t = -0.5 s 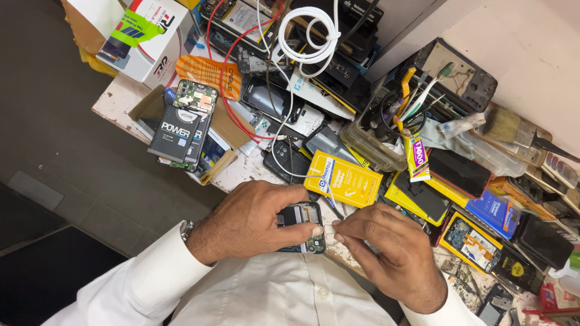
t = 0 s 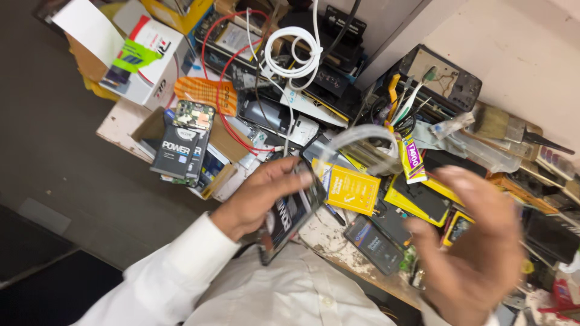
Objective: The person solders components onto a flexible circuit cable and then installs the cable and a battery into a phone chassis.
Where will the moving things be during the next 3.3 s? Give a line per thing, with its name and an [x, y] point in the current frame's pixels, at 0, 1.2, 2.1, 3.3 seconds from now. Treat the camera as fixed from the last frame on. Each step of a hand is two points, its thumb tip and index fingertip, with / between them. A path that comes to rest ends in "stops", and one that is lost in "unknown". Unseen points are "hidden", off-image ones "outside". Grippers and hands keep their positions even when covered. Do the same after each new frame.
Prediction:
open phone chassis with POWER battery: [290, 213] [333, 179] [345, 170] [340, 169]
white charging cable: [361, 132] [350, 48] [324, 46] [313, 40]
left hand: [307, 180]/[315, 183] [319, 129]/[329, 141] [324, 135]/[327, 136] [312, 131]/[317, 133]
right hand: [400, 218]/[443, 190] [398, 274]/[402, 257] [336, 203]/[363, 179] [353, 204]/[363, 196]

